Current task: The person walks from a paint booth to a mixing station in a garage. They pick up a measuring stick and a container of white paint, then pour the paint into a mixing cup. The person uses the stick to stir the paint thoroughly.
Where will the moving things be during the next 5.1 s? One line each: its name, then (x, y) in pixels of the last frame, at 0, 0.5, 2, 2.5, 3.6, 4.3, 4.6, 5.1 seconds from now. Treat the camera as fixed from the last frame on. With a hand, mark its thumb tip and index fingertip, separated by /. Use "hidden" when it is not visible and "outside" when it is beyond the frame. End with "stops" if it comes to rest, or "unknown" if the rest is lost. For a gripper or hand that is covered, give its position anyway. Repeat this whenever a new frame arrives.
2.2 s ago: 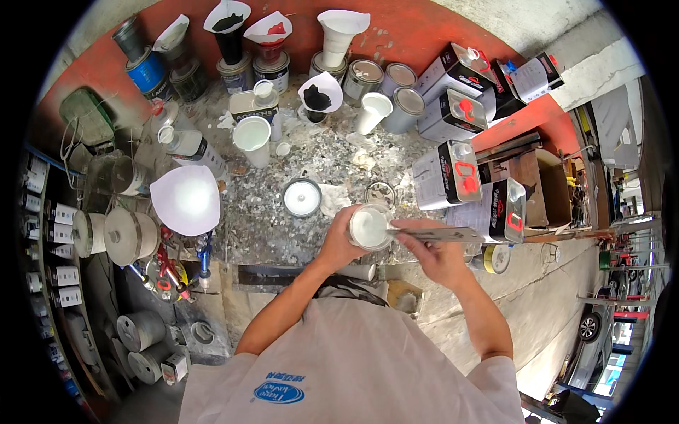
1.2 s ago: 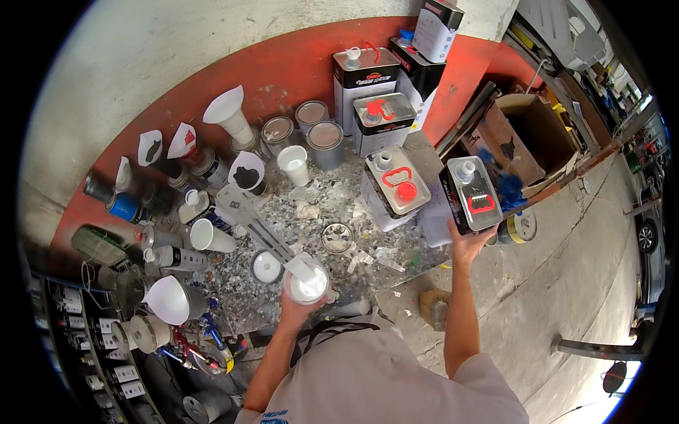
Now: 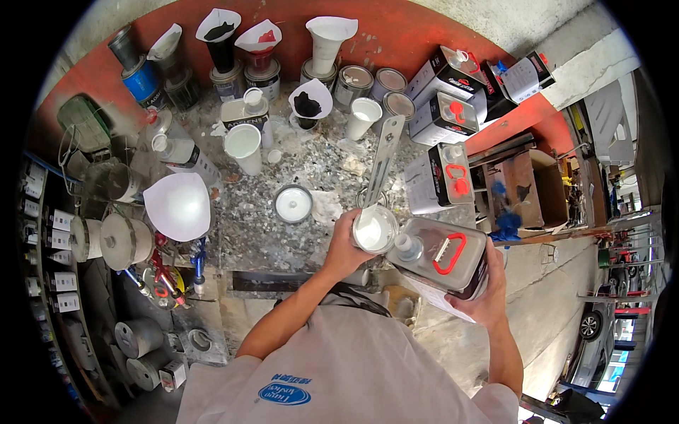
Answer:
clear mixing cup of white paint: (375, 230) (375, 230) (377, 230) (343, 228) (369, 245) (376, 235) (374, 235) (372, 229)
flat gray stirring stick: (382, 166) (388, 169) (385, 168) (320, 163) (383, 182) (441, 242) (446, 230) (459, 222)
black and white metal can with red handle and open spout: (440, 262) (438, 259) (442, 263) (473, 261) (494, 213) stops
left hand: (379, 249)/(360, 211) (380, 250)/(361, 211) (381, 250)/(365, 212) (361, 251)/(337, 212) (376, 268)/(375, 227) (383, 265)/(377, 217) (382, 260)/(374, 213) (379, 253)/(365, 210)
right hand: (450, 298)/(486, 237) (452, 294)/(479, 227) (454, 299)/(485, 234) (477, 276)/(518, 262) (424, 213)/(428, 186) (412, 254)/(409, 240) (419, 238)/(418, 221) (440, 219)/(442, 208)

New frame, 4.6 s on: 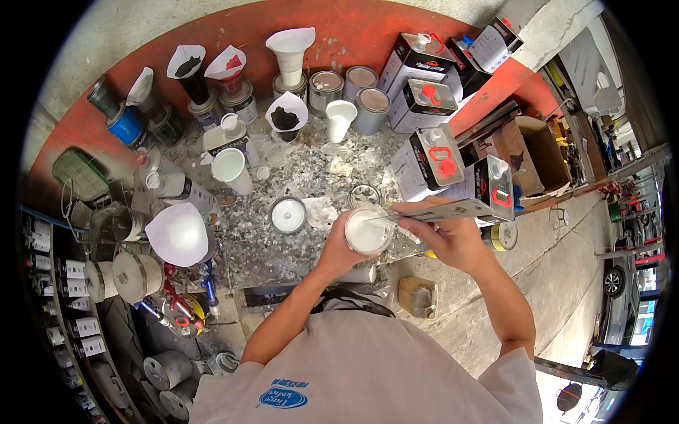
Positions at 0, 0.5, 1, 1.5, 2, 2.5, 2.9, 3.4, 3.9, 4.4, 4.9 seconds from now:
clear mixing cup of white paint: (368, 231) (366, 226) (369, 226) (365, 223) (365, 222) (361, 220) (362, 222) (346, 218) (341, 219) (345, 228) (342, 231)
flat gray stirring stick: (430, 213) (442, 203) (435, 206) (419, 225) (421, 217) (426, 208) (410, 192) (383, 193) (411, 168) (377, 191) (377, 196)
left hand: (380, 254)/(364, 210) (377, 248)/(356, 209) (377, 247)/(359, 208) (373, 244)/(354, 209) (371, 244)/(353, 207) (367, 240)/(346, 204) (370, 241)/(350, 203) (356, 240)/(343, 200) (355, 243)/(338, 207) (355, 247)/(344, 211) (355, 248)/(342, 212)
right hand: (404, 227)/(400, 210) (422, 204)/(423, 193) (403, 222)/(396, 201) (394, 235)/(380, 217) (392, 231)/(382, 206) (407, 209)/(406, 181) (383, 203)/(377, 186) (375, 215)/(367, 198) (391, 190)/(389, 177) (376, 221)/(387, 207) (369, 223)/(380, 211)

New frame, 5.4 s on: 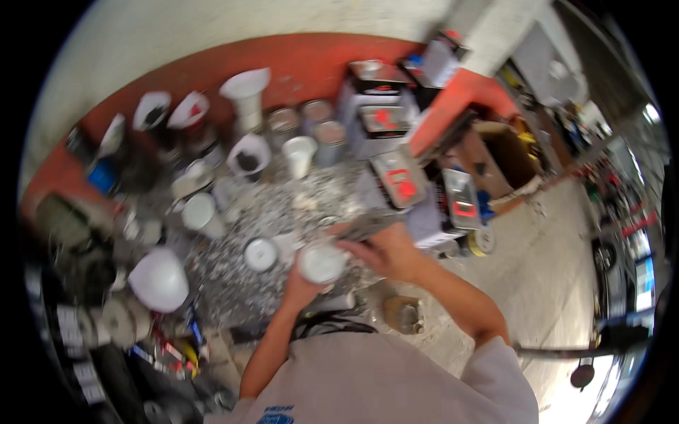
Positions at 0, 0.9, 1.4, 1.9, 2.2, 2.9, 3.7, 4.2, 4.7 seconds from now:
clear mixing cup of white paint: (321, 263) (323, 260) (325, 256) (325, 258) (322, 255) (302, 264) (157, 318) (137, 310) (136, 317)
flat gray stirring stick: (363, 228) (373, 224) (372, 220) (365, 235) (359, 246) (332, 241) (111, 236) (132, 175) (144, 181)
left hand: (336, 280)/(318, 247) (335, 277)/(311, 245) (336, 271)/(307, 242) (334, 276)/(311, 242) (333, 273)/(307, 244) (317, 285)/(287, 250) (183, 320)/(144, 311) (159, 315)/(125, 306) (158, 321)/(127, 314)
right hand: (345, 249)/(339, 238) (347, 242)/(338, 227) (359, 222)/(358, 213) (341, 256)/(328, 244) (338, 259)/(329, 244) (313, 261)/(296, 254) (120, 282)/(110, 267) (123, 153)/(118, 128) (133, 209)/(123, 186)

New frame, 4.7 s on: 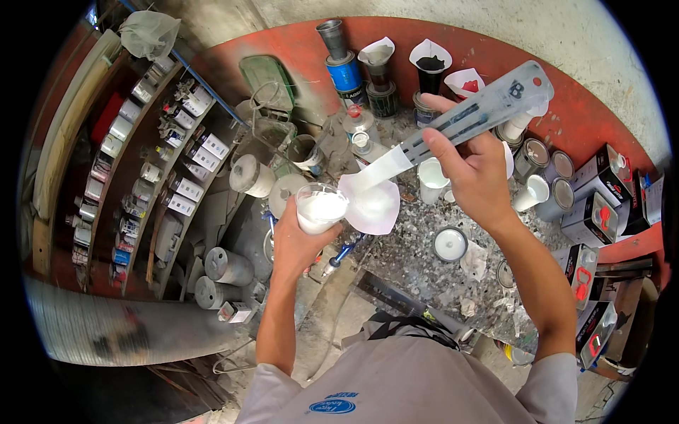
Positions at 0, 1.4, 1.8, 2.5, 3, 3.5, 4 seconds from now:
flat gray stirring stick: (454, 127) (432, 130) (464, 143) (475, 128) (483, 141) (485, 146) (488, 149)
left hand: (341, 228)/(311, 198) (345, 226)/(316, 193) (338, 225)/(308, 197) (332, 224)/(302, 198) (331, 221)/(306, 190) (331, 223)/(309, 189) (323, 220)/(303, 191)
right hand: (429, 140)/(426, 112) (447, 106)/(444, 82) (460, 137)/(460, 107) (450, 131)/(450, 99) (466, 143)/(468, 112) (469, 146)/(468, 121) (469, 150)/(469, 125)

